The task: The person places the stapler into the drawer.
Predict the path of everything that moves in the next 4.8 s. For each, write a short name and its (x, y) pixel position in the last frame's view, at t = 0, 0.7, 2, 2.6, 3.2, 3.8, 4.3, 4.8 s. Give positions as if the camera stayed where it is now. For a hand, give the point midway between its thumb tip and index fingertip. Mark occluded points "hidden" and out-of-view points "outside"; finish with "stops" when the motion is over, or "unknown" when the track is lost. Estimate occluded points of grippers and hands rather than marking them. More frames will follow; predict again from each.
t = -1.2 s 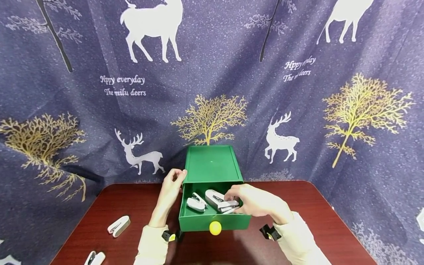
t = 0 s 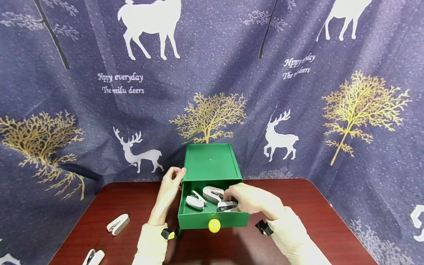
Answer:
small white and grey stapler: (227, 206) (223, 206) (227, 205) (227, 205) (226, 201) (225, 192) (224, 188) (224, 185)
green drawer with yellow knob: (213, 210) (213, 210) (213, 210) (214, 210) (213, 206) (213, 200) (213, 197) (212, 195)
right hand: (229, 210) (224, 198) (217, 226) (211, 230) (210, 223) (209, 211) (209, 207) (209, 203)

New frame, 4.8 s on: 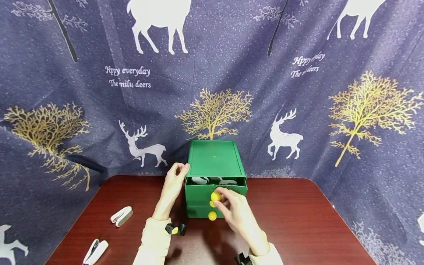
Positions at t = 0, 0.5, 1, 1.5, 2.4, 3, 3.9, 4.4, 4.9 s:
left hand: (187, 168) (187, 168) (187, 168) (187, 168) (187, 168) (186, 169) (183, 182) (195, 194) (213, 202)
right hand: (213, 199) (213, 194) (213, 190) (213, 189) (241, 160) (239, 161) stops

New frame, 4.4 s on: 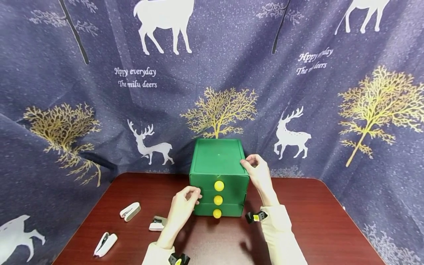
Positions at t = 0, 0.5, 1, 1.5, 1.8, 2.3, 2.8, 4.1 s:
green drawer with yellow knob: (218, 198) (218, 198) (219, 198) (219, 200) (219, 201) (219, 205) (219, 209) (218, 218)
left hand: (199, 192) (216, 199) (221, 202) (220, 204) (220, 208) (220, 215) (220, 224) (219, 243)

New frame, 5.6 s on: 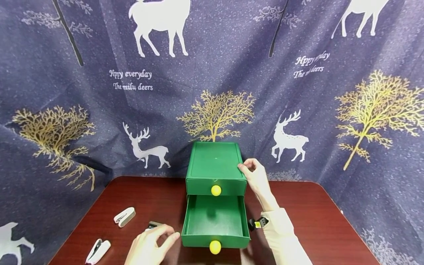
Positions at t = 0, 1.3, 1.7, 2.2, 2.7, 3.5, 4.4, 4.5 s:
small white and grey stapler: (154, 226) (154, 226) (155, 230) (155, 228) (160, 219) (171, 212) (205, 210) (209, 210)
left hand: (176, 236) (157, 231) (154, 233) (154, 232) (162, 223) (174, 214) (206, 213) (209, 214)

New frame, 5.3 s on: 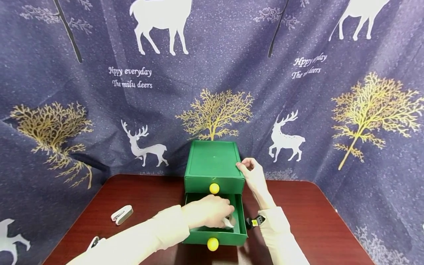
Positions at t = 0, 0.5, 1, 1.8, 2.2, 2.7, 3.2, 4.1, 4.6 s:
left hand: (225, 223) (230, 224) (231, 222) (233, 221) (232, 222) (222, 216) (192, 216) (130, 222) (110, 224)

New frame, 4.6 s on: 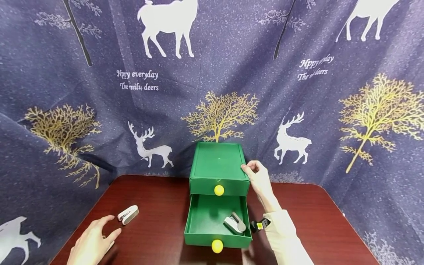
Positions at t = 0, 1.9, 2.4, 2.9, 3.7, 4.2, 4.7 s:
small white stapler: hidden hidden (110, 232) (133, 216) (164, 209) (183, 208) (196, 208)

